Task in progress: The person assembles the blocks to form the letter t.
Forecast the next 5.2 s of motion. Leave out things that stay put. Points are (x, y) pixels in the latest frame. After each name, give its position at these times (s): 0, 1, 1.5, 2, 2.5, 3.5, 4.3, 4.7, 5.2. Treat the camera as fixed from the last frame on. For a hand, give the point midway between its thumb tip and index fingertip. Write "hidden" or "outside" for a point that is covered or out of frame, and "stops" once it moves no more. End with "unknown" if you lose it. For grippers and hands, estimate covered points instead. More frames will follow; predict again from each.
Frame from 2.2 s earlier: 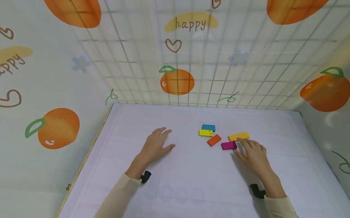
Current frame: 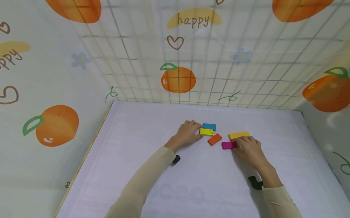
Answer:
bright yellow block: (207, 132) (207, 132) (205, 133) (201, 134) (193, 135) (178, 139) (172, 141) stops
magenta block: (229, 145) (229, 145) (229, 145) (226, 144) (222, 143) (218, 143) (214, 142) (214, 143) (209, 143)
left hand: (201, 131) (201, 131) (199, 132) (195, 133) (187, 134) (173, 139) (168, 141) stops
right hand: (232, 146) (232, 146) (231, 146) (229, 146) (225, 145) (221, 145) (217, 144) (216, 145) (212, 145)

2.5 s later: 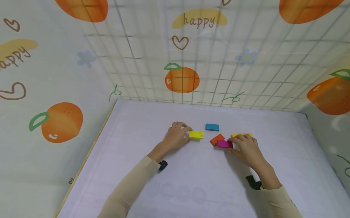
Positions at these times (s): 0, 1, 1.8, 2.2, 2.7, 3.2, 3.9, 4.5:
bright yellow block: (196, 135) (181, 139) (175, 140) stops
magenta block: (225, 144) (221, 143) (217, 143) (216, 143) (212, 144) (205, 143) (194, 143) (190, 143)
left hand: (190, 134) (176, 139) (171, 140) stops
right hand: (228, 146) (223, 145) (220, 145) (219, 145) (214, 145) (207, 144) (197, 145) (192, 144)

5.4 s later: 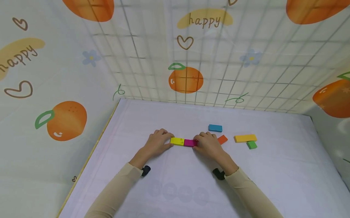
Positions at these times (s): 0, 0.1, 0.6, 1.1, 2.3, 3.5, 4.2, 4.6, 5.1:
red-orange block: (221, 140) (221, 140) (221, 140) (221, 140) (221, 140) (221, 140) (220, 140) (217, 139) (213, 136)
right hand: (192, 145) (192, 145) (192, 145) (196, 143) (216, 140) (220, 144) (220, 144) (217, 141) (213, 139)

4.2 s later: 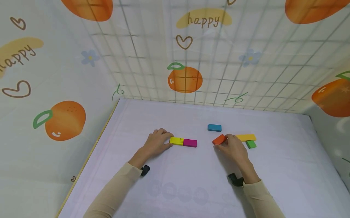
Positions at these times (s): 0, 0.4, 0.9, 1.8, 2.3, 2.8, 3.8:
red-orange block: (219, 140) (216, 138) (212, 136) (198, 131) (191, 130) (186, 130) (184, 132)
right hand: (219, 143) (216, 141) (212, 139) (197, 132) (191, 131) (185, 130) (184, 132)

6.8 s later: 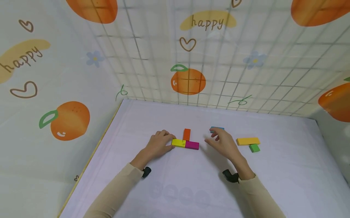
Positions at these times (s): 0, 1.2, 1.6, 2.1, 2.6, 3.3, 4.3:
long golden-yellow block: (248, 141) (248, 141) (248, 141) (248, 141) (248, 141) (247, 140) (239, 138)
right hand: (206, 135) (235, 139) (241, 140) (250, 140) (248, 143) (246, 143) (239, 139)

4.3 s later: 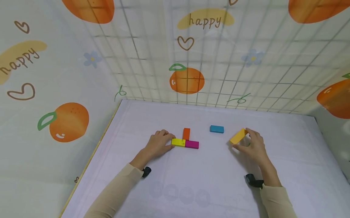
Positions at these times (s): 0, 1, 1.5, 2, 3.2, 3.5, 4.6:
long golden-yellow block: (238, 136) (225, 139) (214, 140) (206, 144) (189, 150) (186, 152) (184, 157)
right hand: (239, 137) (224, 140) (214, 141) (205, 143) (189, 150) (186, 152) (182, 158)

